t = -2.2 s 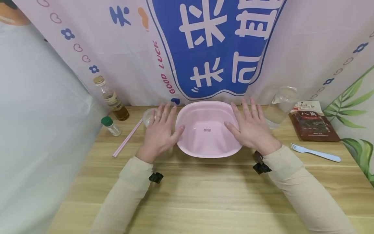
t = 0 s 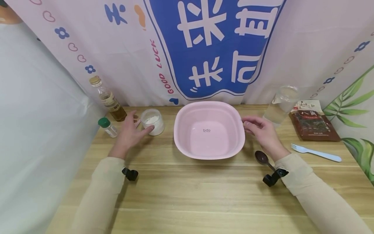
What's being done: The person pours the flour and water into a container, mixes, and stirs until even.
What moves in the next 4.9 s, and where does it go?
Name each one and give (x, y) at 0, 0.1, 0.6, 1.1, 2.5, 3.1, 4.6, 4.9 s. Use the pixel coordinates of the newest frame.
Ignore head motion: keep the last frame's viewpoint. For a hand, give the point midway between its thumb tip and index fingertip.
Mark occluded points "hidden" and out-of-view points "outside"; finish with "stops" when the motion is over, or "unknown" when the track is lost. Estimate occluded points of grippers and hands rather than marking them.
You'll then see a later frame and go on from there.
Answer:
clear plastic jar of flour: (153, 122) (153, 122) (153, 122) (152, 121) (180, 112) (193, 114) (200, 119) (200, 118)
left hand: (140, 118) (140, 118) (146, 119) (144, 118) (172, 114) (182, 116) (192, 121) (192, 121)

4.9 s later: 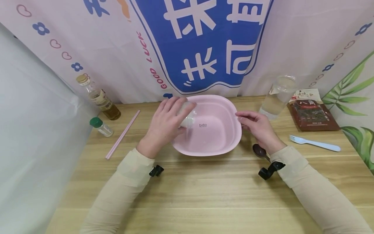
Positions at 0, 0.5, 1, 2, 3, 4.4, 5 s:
left hand: (186, 118) (186, 117) (187, 117) (188, 117) (189, 119) (191, 122) (192, 122)

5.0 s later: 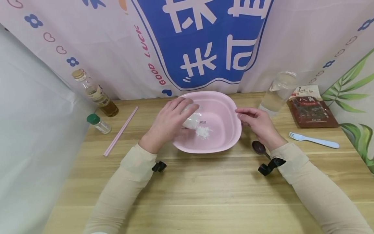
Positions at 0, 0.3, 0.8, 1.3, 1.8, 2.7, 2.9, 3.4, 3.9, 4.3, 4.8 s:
clear plastic jar of flour: (192, 118) (191, 118) (193, 118) (193, 118) (190, 117) (180, 111) (174, 110) (163, 111) (149, 111) (144, 114) (142, 116)
left hand: (191, 120) (191, 120) (192, 120) (191, 119) (187, 117) (175, 112) (169, 109) (155, 106) (138, 107) (136, 111) (134, 114)

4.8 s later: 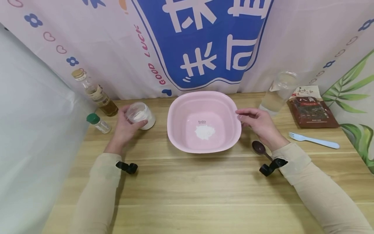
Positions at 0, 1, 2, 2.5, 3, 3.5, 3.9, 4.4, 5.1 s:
left hand: (133, 114) (126, 108) (153, 114) (160, 117) (163, 118) stops
right hand: (232, 114) (232, 114) (237, 112) (242, 113) (252, 111) (265, 109) (273, 108) (282, 103) (282, 95)

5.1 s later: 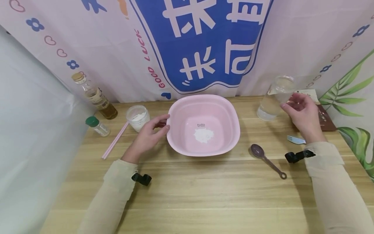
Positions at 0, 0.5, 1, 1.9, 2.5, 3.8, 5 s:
tall clear water cup: (276, 98) (276, 98) (276, 98) (275, 100) (275, 106) (258, 118) (248, 120)
right hand: (280, 98) (274, 92) (269, 91) (267, 92) (265, 98) (245, 114) (235, 118)

